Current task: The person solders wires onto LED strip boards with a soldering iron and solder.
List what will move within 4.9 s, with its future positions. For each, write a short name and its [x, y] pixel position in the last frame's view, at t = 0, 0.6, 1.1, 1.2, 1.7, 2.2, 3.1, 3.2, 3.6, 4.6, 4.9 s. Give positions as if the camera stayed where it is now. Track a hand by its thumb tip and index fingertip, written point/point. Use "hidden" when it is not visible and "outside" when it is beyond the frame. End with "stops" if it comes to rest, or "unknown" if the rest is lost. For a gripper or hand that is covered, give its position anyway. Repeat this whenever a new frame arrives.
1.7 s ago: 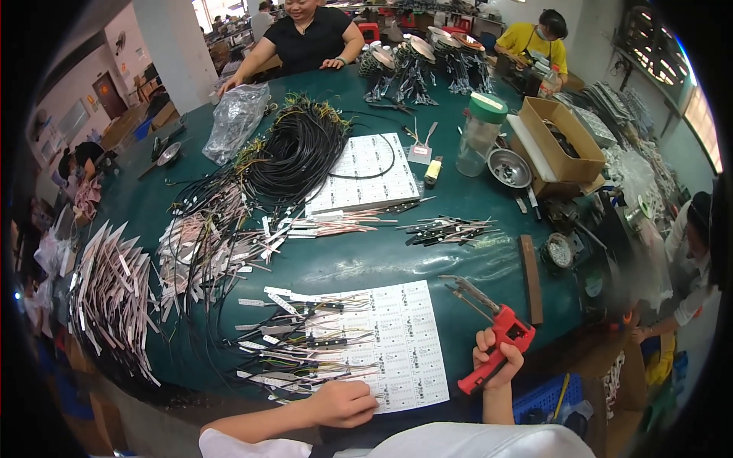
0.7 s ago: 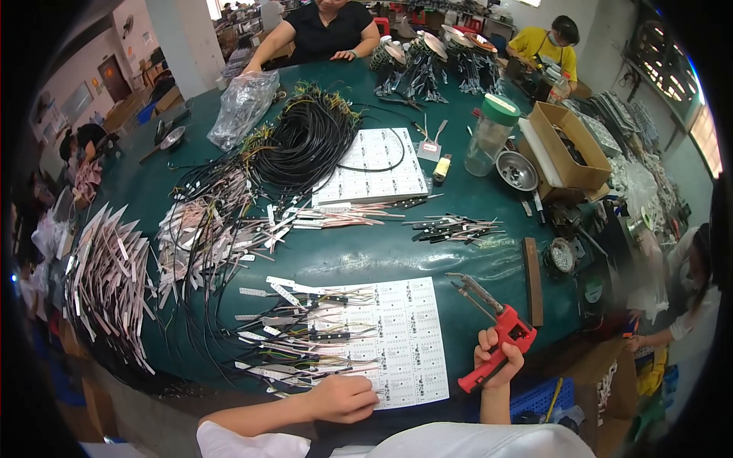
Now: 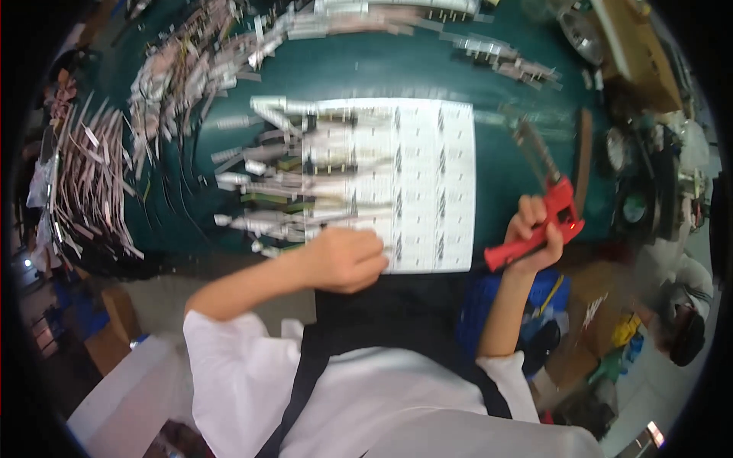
red soldering gun: [557, 212] [560, 231] [532, 238] [530, 242] [567, 216] [558, 199] [511, 186] [515, 194] [506, 228] [503, 236] [497, 238]
left hand: [374, 268]/[365, 265] [363, 269]/[376, 263] [341, 215]/[363, 180] [338, 217]/[362, 181] [317, 105]/[325, 91] [345, 46]/[343, 41] [359, 127]/[379, 115] [361, 137]/[380, 123] [361, 171]/[379, 161] stops
right hand: [554, 228]/[549, 183] [558, 256]/[550, 200] [532, 264]/[521, 203] [527, 266]/[518, 202] [558, 239]/[554, 181] [553, 216]/[546, 168] [498, 211]/[491, 163] [499, 216]/[492, 170] [487, 250]/[488, 201] [482, 257]/[485, 207] [474, 261]/[477, 213]

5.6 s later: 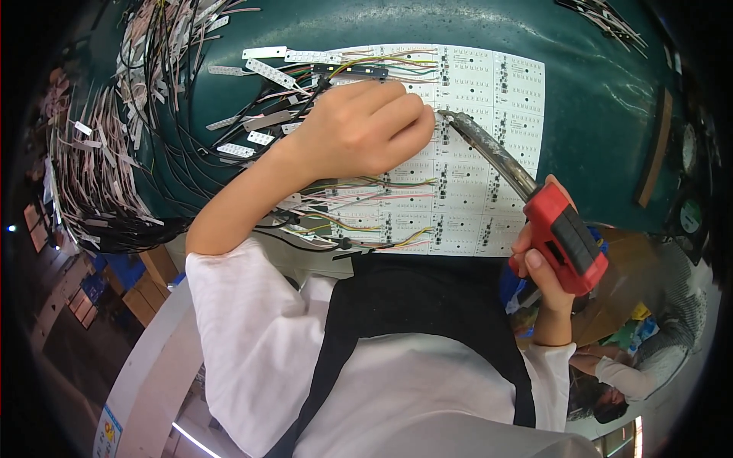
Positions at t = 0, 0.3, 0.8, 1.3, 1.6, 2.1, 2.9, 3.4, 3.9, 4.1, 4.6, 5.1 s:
red soldering gun: [558, 228] [600, 233] [596, 254] [587, 267] [582, 276] [537, 276] [519, 279] [515, 280] [557, 284] [557, 271] [561, 269] [566, 288]
left hand: [405, 119]/[425, 112] [402, 115]/[422, 108] outside outside outside [398, 167]/[425, 157] [401, 174]/[427, 165] [401, 172]/[424, 164] [398, 170]/[416, 163] [408, 162]/[419, 157] outside outside
right hand: [528, 251]/[540, 183] [581, 251]/[593, 174] [576, 273]/[598, 203] [567, 282]/[591, 213] [561, 295]/[589, 221] [507, 294]/[527, 226] [484, 285]/[512, 232] [483, 288]/[508, 236] [534, 295]/[573, 226] [534, 287]/[569, 217] [538, 284]/[576, 218] [539, 302]/[585, 236]

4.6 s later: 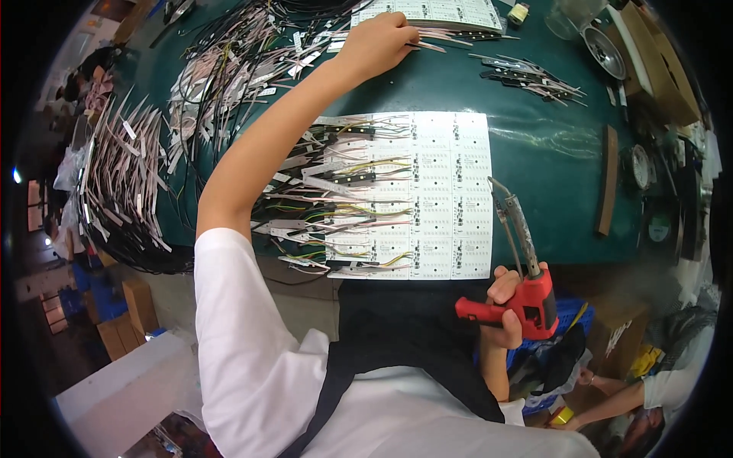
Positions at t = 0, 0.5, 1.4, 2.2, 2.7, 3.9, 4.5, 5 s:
red soldering gun: [533, 300] [539, 314] [548, 303] [597, 222] [599, 228] [597, 211] [597, 217] [594, 218]
left hand: [410, 44]/[410, 40] [396, 22]/[394, 13] [378, 222]/[382, 216] [424, 7]/outside [442, 26]/[449, 14] [113, 131]/[110, 127] [155, 163]/[151, 157] [157, 137]/[149, 127]
right hand: [512, 316]/[539, 255] [515, 329]/[550, 267] [528, 318]/[548, 258] [590, 243]/[592, 213] [590, 251]/[594, 215] [585, 236]/[584, 221] [584, 240]/[583, 225] [585, 242]/[583, 228]

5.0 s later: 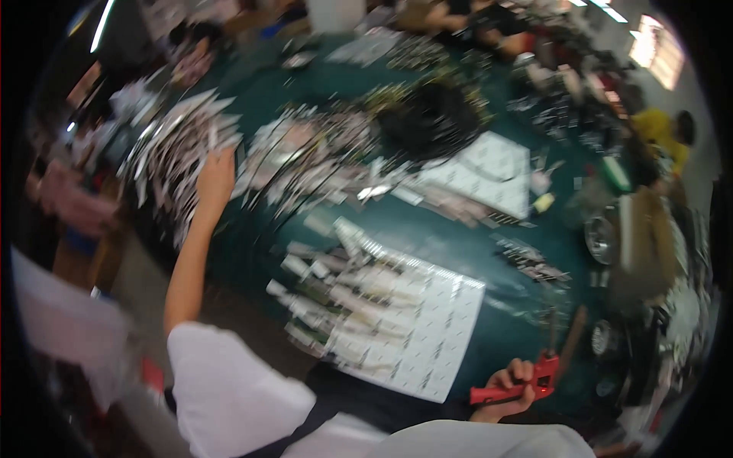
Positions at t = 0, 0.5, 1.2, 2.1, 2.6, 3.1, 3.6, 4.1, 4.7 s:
red soldering gun: [544, 374] [539, 377] [488, 429] [437, 436] [437, 437] [434, 439] [435, 439] [455, 434] [479, 411]
left hand: [237, 158]/[235, 145] [385, 241]/[394, 232] [399, 326]/[408, 325] unknown
right hand: [531, 391]/[533, 381] [526, 387]/[527, 374] [467, 440]/[501, 395] [412, 439]/[446, 408] [409, 438]/[441, 410] [408, 440]/[437, 413] [409, 437]/[435, 413] [432, 439]/[473, 405] [456, 421]/[487, 380]

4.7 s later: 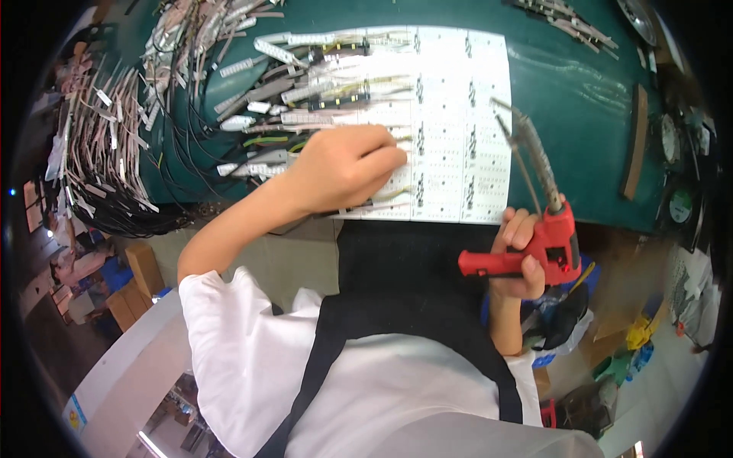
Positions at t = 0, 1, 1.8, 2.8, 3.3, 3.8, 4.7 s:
red soldering gun: [555, 240] [580, 230] [520, 237] [513, 240] [592, 222] [592, 205] [583, 181]
left hand: [388, 166]/[398, 158] outside [384, 124]/[403, 114] [385, 126]/[403, 115] [392, 119]/[396, 111] outside outside
right hand: [530, 261]/[553, 189] [553, 245]/[585, 174] [485, 252]/[512, 191] [479, 247]/[504, 193] [569, 237]/[589, 173] [569, 219]/[588, 159] [563, 200]/[570, 138]

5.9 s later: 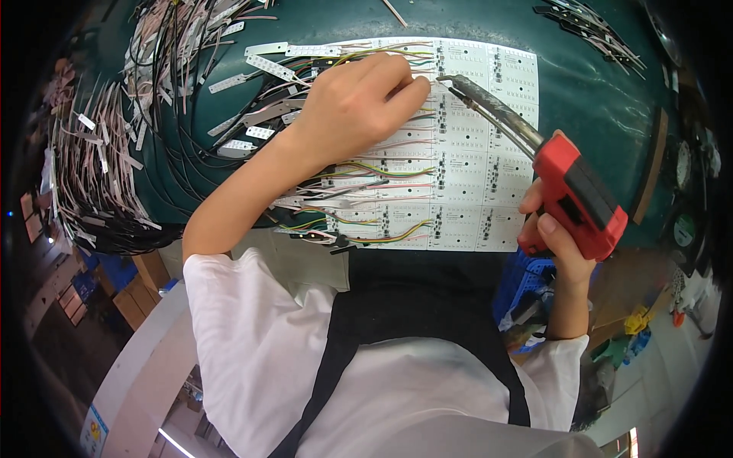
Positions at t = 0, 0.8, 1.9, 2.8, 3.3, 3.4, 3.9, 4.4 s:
red soldering gun: [572, 189] [565, 192] [613, 261] [527, 307] [517, 308] [516, 308] [511, 307] [517, 313]
left hand: [397, 94]/[423, 80] [398, 93]/[421, 83] [398, 91]/[418, 80] [409, 201]/[417, 200] [413, 198]/[412, 194] [413, 196]/[413, 193] [418, 200]/[411, 196] [414, 190]/[414, 186]
right hand: [544, 215]/[541, 166] [534, 220]/[543, 151] [587, 276]/[615, 199] [498, 323]/[528, 256] [486, 320]/[514, 261] [483, 319]/[512, 262] [481, 313]/[505, 262] [486, 320]/[516, 265]

